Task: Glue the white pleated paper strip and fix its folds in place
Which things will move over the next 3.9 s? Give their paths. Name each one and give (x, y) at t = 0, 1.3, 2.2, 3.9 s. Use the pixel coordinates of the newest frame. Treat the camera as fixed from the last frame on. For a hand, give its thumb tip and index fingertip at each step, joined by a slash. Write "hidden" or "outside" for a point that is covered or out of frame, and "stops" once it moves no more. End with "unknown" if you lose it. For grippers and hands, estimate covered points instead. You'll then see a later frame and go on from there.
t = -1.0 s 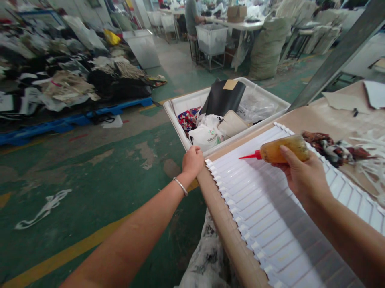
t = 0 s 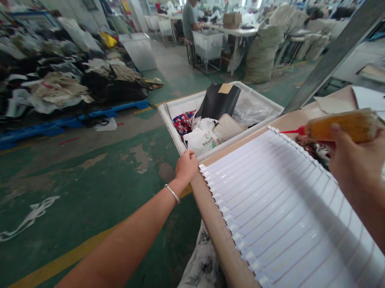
amber glue bottle with red nozzle: (338, 128) (288, 143) hidden (283, 141)
right hand: (328, 128)/(360, 123) (284, 139)/(294, 138) unknown

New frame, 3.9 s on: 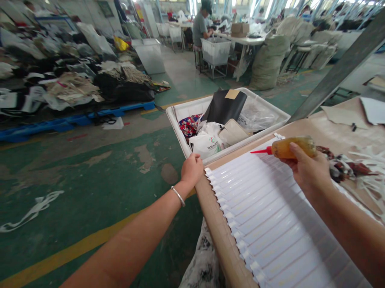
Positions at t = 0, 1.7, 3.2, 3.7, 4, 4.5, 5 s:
amber glue bottle with red nozzle: (292, 149) hidden (333, 132) stops
left hand: (198, 159)/(201, 157) (241, 167)/(241, 159) (321, 136)/(312, 136) unknown

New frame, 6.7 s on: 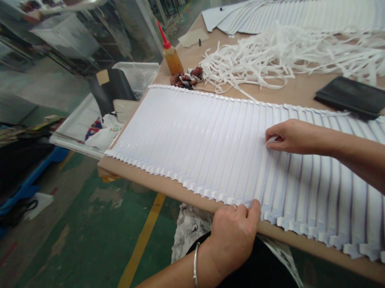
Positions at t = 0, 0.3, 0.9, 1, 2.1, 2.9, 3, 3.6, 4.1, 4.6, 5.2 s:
thin white strip: (263, 160) (264, 156) (264, 150) (264, 151) (262, 154) stops
thin white strip: hidden hidden hidden hidden hidden (345, 114) (335, 131) (289, 207) (259, 191) (255, 181) (257, 160)
left hand: (245, 218)/(256, 203) (244, 219)/(255, 204) (248, 210)/(254, 202) (247, 209)/(254, 202) unknown
right hand: (269, 145)/(269, 147) (270, 135)/(272, 135) (270, 112)/(272, 115) (270, 112)/(271, 113) (278, 99)/(277, 101) (335, 123)/(340, 127) unknown

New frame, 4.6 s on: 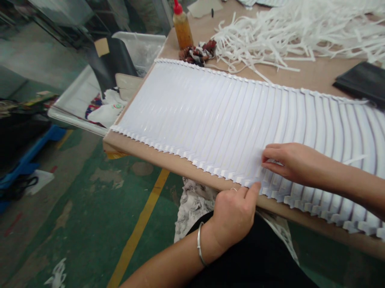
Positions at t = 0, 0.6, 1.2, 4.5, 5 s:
thin white strip: (265, 162) (269, 140) (268, 135) stops
thin white strip: hidden hidden hidden (323, 150) (304, 211)
left hand: (251, 197)/(259, 184) (247, 195)/(256, 178) (245, 194)/(255, 179) (279, 193)/(285, 184) (265, 194)/(268, 204)
right hand: (264, 164)/(268, 167) (274, 131)/(275, 133) (274, 120)/(277, 121) (347, 161)/(332, 154) (281, 211)/(262, 198)

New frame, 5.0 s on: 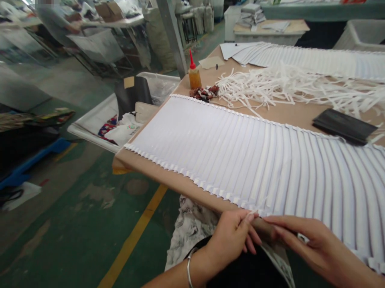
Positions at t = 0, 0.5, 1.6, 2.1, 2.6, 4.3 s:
thin white strip: (295, 233) (263, 202) (251, 182) (254, 161) stops
left hand: (260, 214)/(264, 227) (256, 223)/(261, 235) (238, 214)/(245, 198) (236, 216)/(243, 198) (235, 215)/(243, 199) unknown
right hand: (274, 231)/(258, 220) (259, 203)/(262, 211) (250, 185)/(254, 188) (260, 149)/(263, 150) (261, 140)/(266, 141) (272, 113)/(267, 113)

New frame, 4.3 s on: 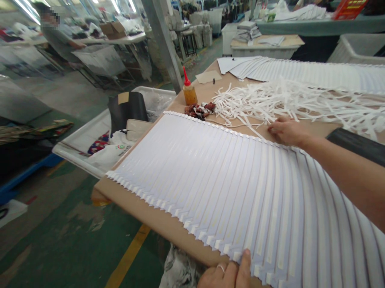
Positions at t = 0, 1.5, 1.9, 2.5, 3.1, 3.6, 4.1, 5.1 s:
thin white strip: hidden (297, 276) (313, 250) (259, 241) (249, 223) (251, 207) (250, 191) (251, 191)
right hand: (275, 131)/(269, 131) outside (341, 224)/(333, 225) (254, 247)/(260, 252) (248, 223)/(253, 226) (254, 205)/(259, 206) (256, 175)/(259, 176) (261, 153)/(264, 154)

